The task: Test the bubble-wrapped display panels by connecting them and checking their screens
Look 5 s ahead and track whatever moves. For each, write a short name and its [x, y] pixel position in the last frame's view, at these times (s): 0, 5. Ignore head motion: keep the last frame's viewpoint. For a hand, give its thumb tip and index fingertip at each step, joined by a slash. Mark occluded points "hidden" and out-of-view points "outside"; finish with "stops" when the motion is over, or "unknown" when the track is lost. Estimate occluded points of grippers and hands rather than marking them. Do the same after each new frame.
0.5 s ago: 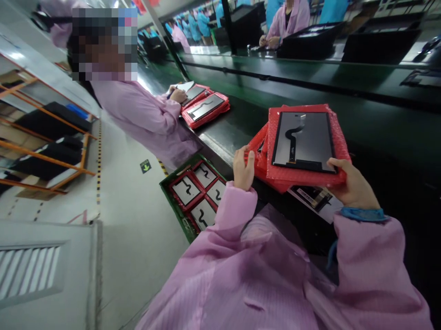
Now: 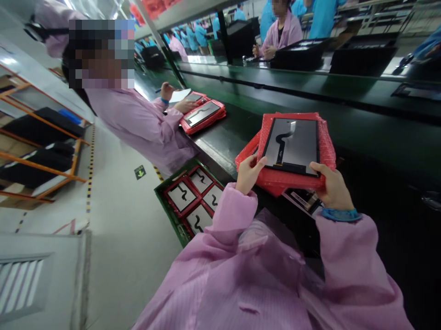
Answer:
stack of display panels in red bubble wrap: [294, 147] [279, 146]
left hand: [265, 155]/[263, 160] [216, 182]/[212, 176]
right hand: [310, 163]/[317, 167] [253, 226]/[248, 223]

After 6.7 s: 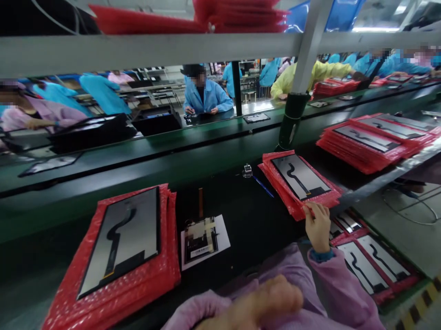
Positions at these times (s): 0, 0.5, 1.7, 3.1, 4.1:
display panel with black flex cable: [300, 176] [300, 179] [270, 206] [241, 208] [240, 206]
red bubble wrap sleeve: [301, 181] [302, 184] [271, 214] [244, 214] [242, 210]
right hand: [306, 206]/[302, 207] [315, 206]/[316, 209] [304, 233]/[292, 225] [264, 217]/[265, 209] [229, 205]/[227, 192]

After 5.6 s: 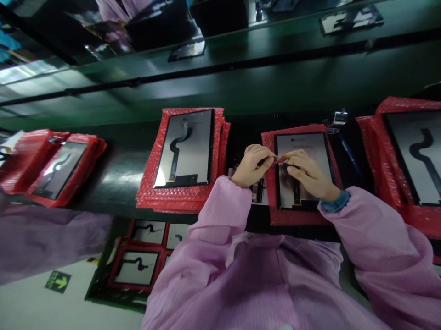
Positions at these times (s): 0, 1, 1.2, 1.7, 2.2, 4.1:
orange test ribbon cable: [269, 159] hidden hidden [272, 168] [262, 152] hidden
left hand: [273, 157]/[274, 164] [276, 167]/[274, 174] [278, 167]/[275, 174] [278, 167]/[275, 171] [260, 200]/[261, 186] unknown
right hand: [287, 167]/[285, 173] [283, 170]/[280, 175] [282, 170]/[278, 175] [281, 172]/[278, 175] [292, 159]/[287, 152] [281, 196]/[280, 177]

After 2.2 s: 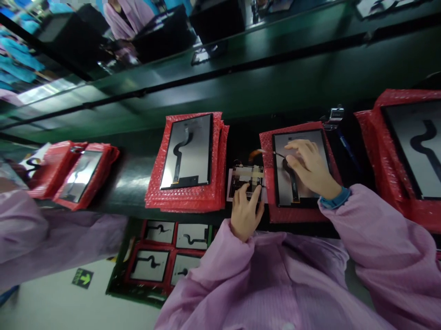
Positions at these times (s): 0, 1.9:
right hand: [288, 157]/[284, 151] [276, 193]/[276, 175]

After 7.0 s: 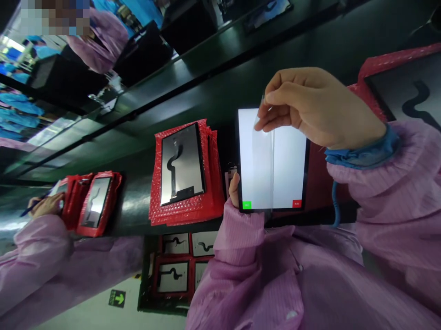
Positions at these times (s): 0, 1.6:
display panel with black flex cable: [272, 160] [262, 157]
left hand: [243, 170]/[245, 160] [226, 168]/[251, 156]

